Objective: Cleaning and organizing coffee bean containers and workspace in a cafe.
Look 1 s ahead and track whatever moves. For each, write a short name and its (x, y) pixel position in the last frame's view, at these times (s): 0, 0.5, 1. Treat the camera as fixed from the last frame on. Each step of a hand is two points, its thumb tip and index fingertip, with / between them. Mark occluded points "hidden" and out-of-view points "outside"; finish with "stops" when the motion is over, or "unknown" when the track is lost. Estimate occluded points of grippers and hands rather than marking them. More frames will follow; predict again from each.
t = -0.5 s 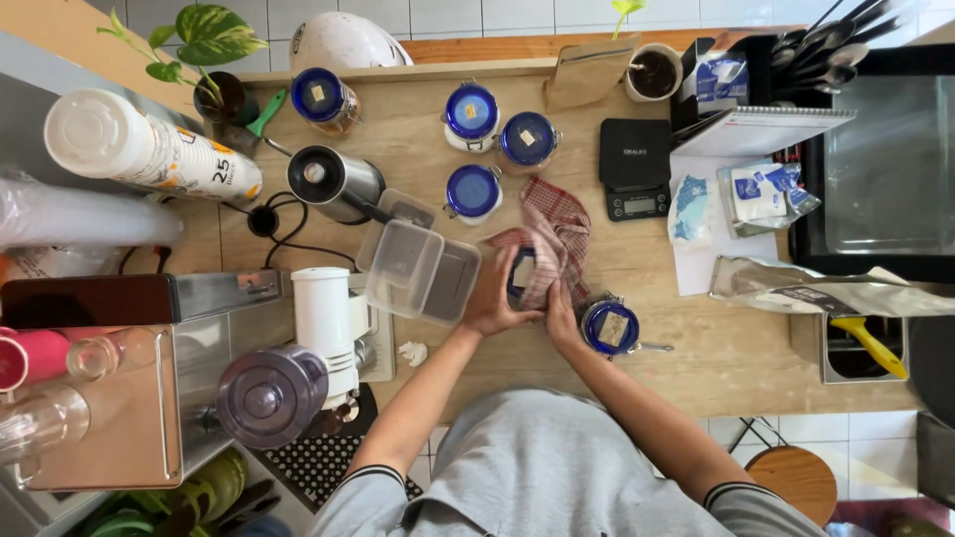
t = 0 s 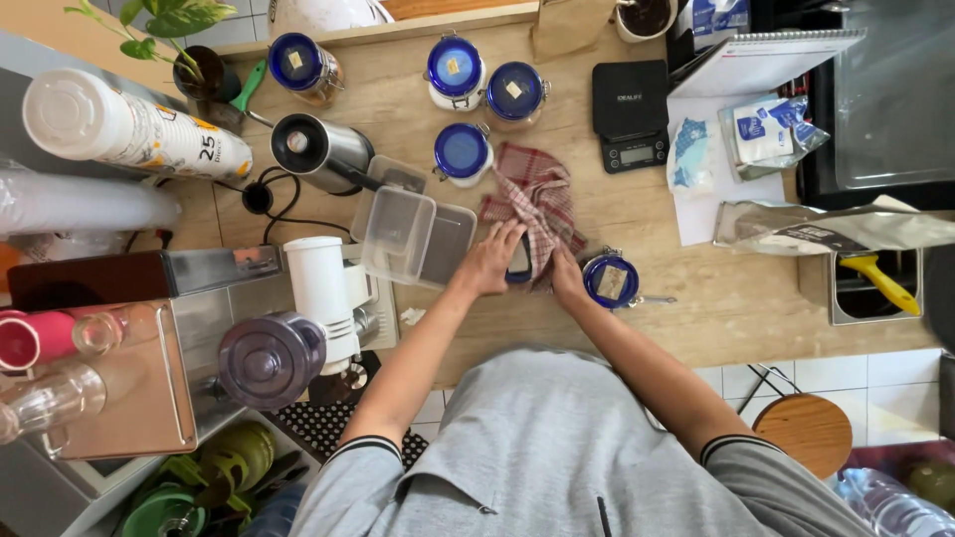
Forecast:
glass jar with blue lid: (519, 257) (519, 256) (553, 324)
red checkered cloth: (534, 204) (539, 206) (577, 229)
left hand: (503, 280)/(523, 225) (549, 296)/(496, 224) (599, 395)/(505, 286)
right hand: (555, 242)/(551, 233) (581, 216)/(533, 221) (637, 258)/(580, 250)

